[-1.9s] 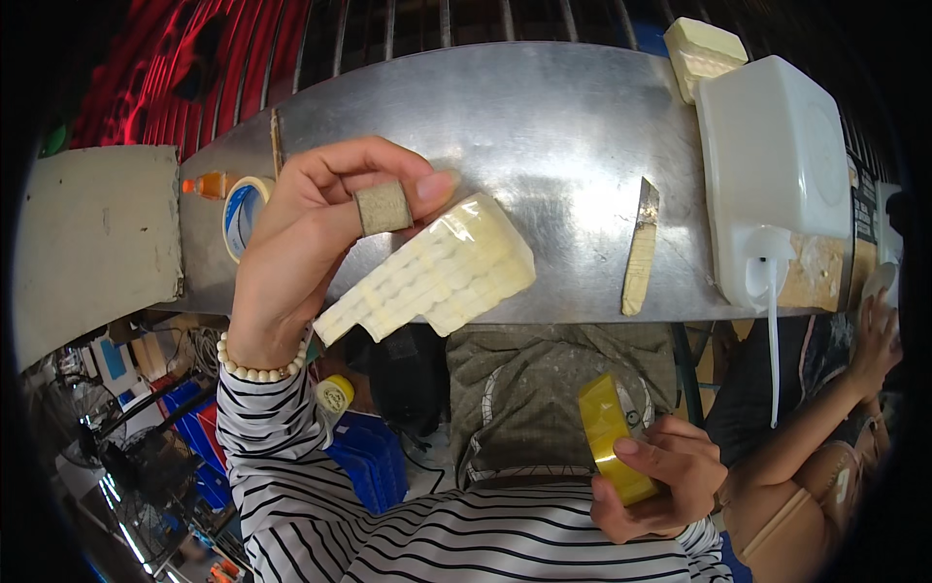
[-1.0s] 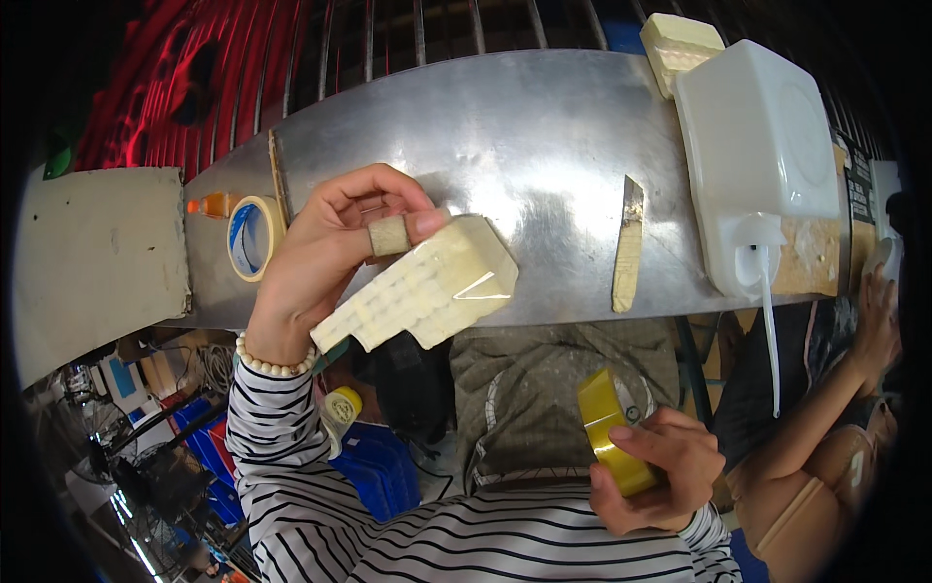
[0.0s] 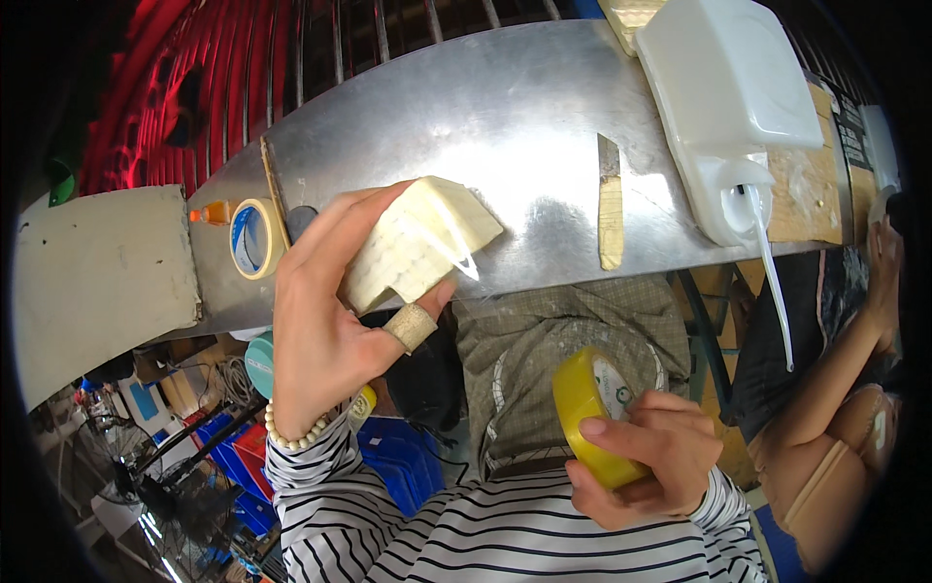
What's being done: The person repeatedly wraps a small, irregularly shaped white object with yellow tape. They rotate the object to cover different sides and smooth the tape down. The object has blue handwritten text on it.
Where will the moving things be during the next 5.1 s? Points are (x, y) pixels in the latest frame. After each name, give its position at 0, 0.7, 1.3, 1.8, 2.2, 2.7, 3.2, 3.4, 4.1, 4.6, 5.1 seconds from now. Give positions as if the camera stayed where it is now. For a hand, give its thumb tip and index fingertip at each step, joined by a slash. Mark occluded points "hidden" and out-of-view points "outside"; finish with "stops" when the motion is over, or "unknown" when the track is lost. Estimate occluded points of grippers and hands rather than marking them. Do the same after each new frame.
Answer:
cream stepped block wrapped in tape: (419, 243) (219, 265) (321, 274) (411, 195) (409, 203) (392, 205) stops
roll of clear yellow tape: (600, 417) (635, 429) (714, 427) (791, 425) (799, 434) (801, 449) (787, 461) (747, 483) (598, 429) (637, 396) (656, 406)
left hand: (430, 288)/(414, 190) (116, 296)/(152, 223) (232, 278)/(236, 211) (412, 215)/(343, 132) (455, 264)/(376, 135) (614, 413)/(608, 262) (637, 365)/(651, 305) (596, 362)/(577, 259) (157, 275)/(177, 230) (248, 126)/(273, 96) (337, 120)/(346, 106)
right hand: (570, 461)/(582, 418) (616, 478)/(619, 472) (701, 474)/(753, 430) (816, 511)/(854, 432) (812, 525)/(857, 469) (804, 551)/(848, 503) (800, 556)/(848, 509) (728, 576)/(782, 550) (588, 465)/(582, 442) (627, 437)/(615, 396) (658, 459)/(647, 425)

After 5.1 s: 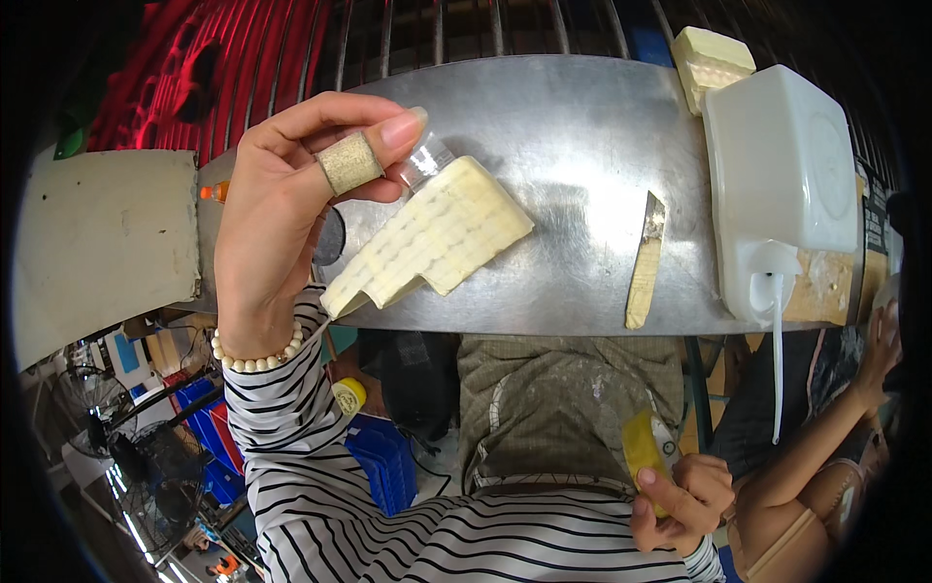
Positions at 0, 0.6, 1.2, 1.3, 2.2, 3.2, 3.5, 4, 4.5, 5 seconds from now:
cream stepped block wrapped in tape: (437, 236) (437, 236) (437, 236) (437, 236) (442, 237) (458, 230) (455, 227) (477, 296) (461, 371) (467, 398)
roll of clear yellow tape: (650, 456) (649, 459) (647, 459) (647, 459) (648, 444) (639, 457) (638, 453) (660, 464) (668, 468) (673, 470)
left hand: (395, 133)/(404, 116) (402, 129)/(409, 113) (416, 143)/(423, 129) (418, 144)/(422, 131) (429, 158)/(437, 139) (464, 290)/(454, 164) (463, 277)/(442, 181) (455, 327)/(408, 178) (355, 446)/(352, 240) (339, 482)/(361, 253)
right hand: (642, 504)/(639, 473) (641, 507)/(638, 475) (642, 502)/(639, 469) (641, 499)/(638, 467) (638, 481)/(643, 441) (631, 494)/(634, 453) (627, 480)/(628, 445) (642, 501)/(653, 470) (653, 510)/(664, 484) (659, 508)/(676, 482)

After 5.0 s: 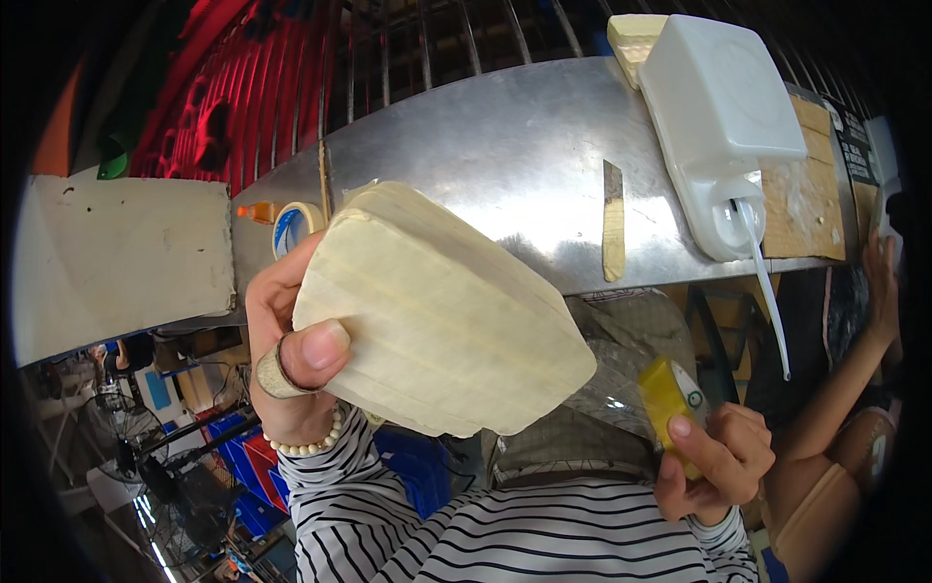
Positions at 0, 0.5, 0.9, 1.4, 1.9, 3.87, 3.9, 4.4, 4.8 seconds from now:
cream stepped block wrapped in tape: (441, 313) (440, 317) (454, 323) (441, 487) hidden hidden hidden hidden hidden
roll of clear yellow tape: (673, 412) (674, 407) (667, 397) (677, 385) hidden (599, 495) (595, 491) outside outside
left hand: (326, 340)/(364, 223) (316, 345)/(355, 236) (336, 344)/(377, 230) (331, 578)/(335, 193) unknown
right hand: (669, 461)/(674, 419) (667, 454)/(668, 419) (668, 437)/(675, 403) (655, 402)/(682, 371) unknown

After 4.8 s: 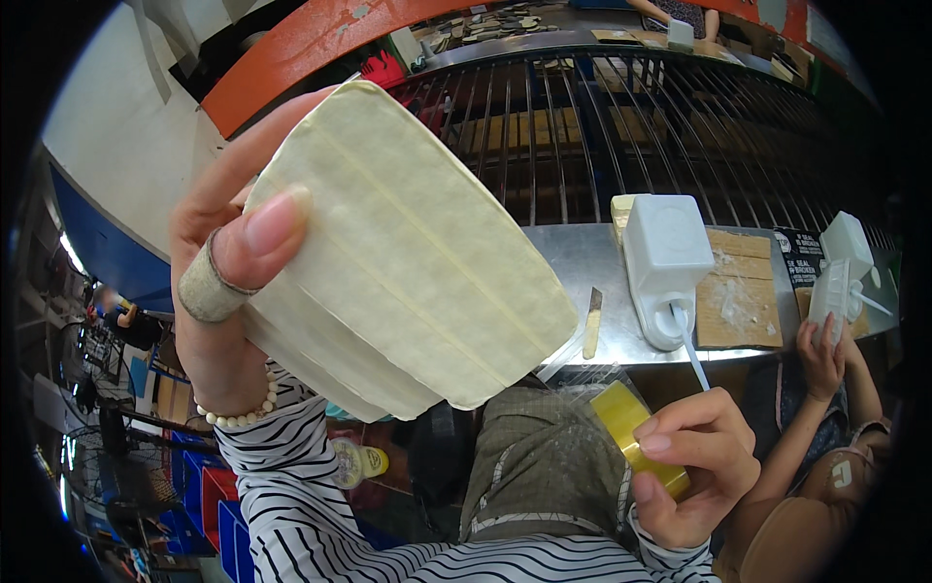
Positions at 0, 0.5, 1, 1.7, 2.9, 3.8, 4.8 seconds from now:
cream stepped block wrapped in tape: (405, 255) (411, 263) (422, 268) (422, 270) (470, 294) (502, 321) (478, 340)
roll of clear yellow tape: (639, 439) (643, 439) (670, 451) (649, 438) (630, 415) (629, 426) (642, 452)
left hand: (274, 219)/(319, 99) (272, 218)/(325, 111) (364, 244)/(362, 137) (284, 258)/(335, 133) (367, 265)/(404, 165) (394, 253)/(441, 199) (355, 234)/(441, 220)
right hand: (620, 485)/(645, 447) (636, 489)/(647, 453) (686, 489)/(688, 452) (659, 482)/(672, 443) (631, 446)/(631, 411) (614, 456)/(641, 396) (587, 442)/(603, 414)

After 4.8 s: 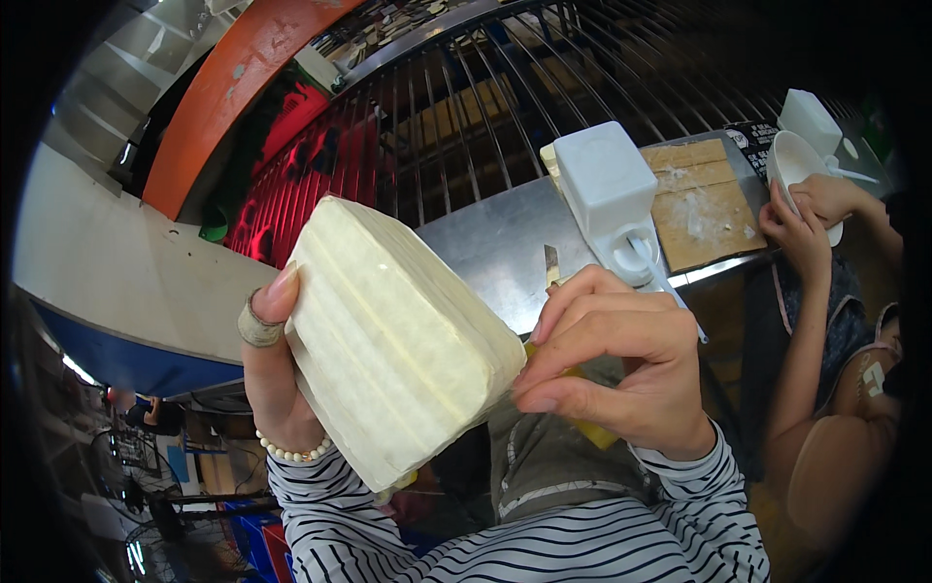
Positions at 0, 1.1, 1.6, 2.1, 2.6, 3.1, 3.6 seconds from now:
cream stepped block wrapped in tape: (400, 338) (481, 381) (487, 407) (499, 417) (518, 416) (505, 392) (508, 399)
roll of clear yellow tape: (582, 415) (584, 394) hidden hidden hidden hidden (571, 364)
left hand: (260, 282)/(335, 241) (439, 348)/(463, 284) (472, 360)/(500, 314) (494, 399)/(510, 334) (521, 438)/(543, 360) (517, 458)/(453, 274) (518, 475)/(533, 381)
right hand: (514, 417)/(526, 383) (633, 461)/(591, 274) (629, 475)/(537, 431) (562, 442)/(534, 270) (524, 378)/(509, 301) (550, 415)/(528, 284) (550, 412)/(537, 333)

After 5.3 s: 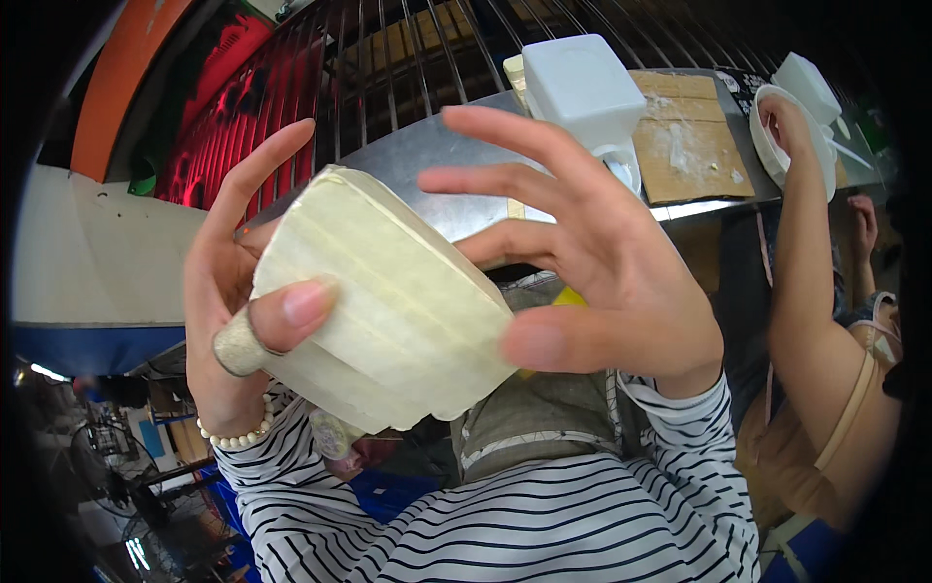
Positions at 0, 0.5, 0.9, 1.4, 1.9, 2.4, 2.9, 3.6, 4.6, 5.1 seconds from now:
cream stepped block wrapped in tape: (386, 302) (292, 277) (290, 284) (307, 315) (323, 320) (328, 318) (359, 333) (380, 347) (358, 366) (303, 288)
roll of clear yellow tape: (565, 302) (520, 292) (532, 379) (547, 388) (550, 386) (561, 396) (537, 358) (579, 375) (553, 320) hidden
left hand: (328, 273)/(286, 130) (172, 232)/(235, 143) (183, 234)/(255, 166) (205, 242)/(271, 193) (208, 247)/(312, 188) (225, 236)/(316, 183) (280, 240)/(381, 209) (272, 233)/(375, 198) (234, 247)/(329, 195) (192, 181)/(304, 144)
right hand: (489, 393)/(476, 126) (553, 414)/(482, 159) (466, 334)/(467, 291) (498, 371)/(485, 321) (497, 360)/(483, 319) (510, 374)/(497, 341) (488, 333)/(504, 242) (396, 385)/(355, 260) (571, 442)/(249, 311) (320, 335)/(103, 251)

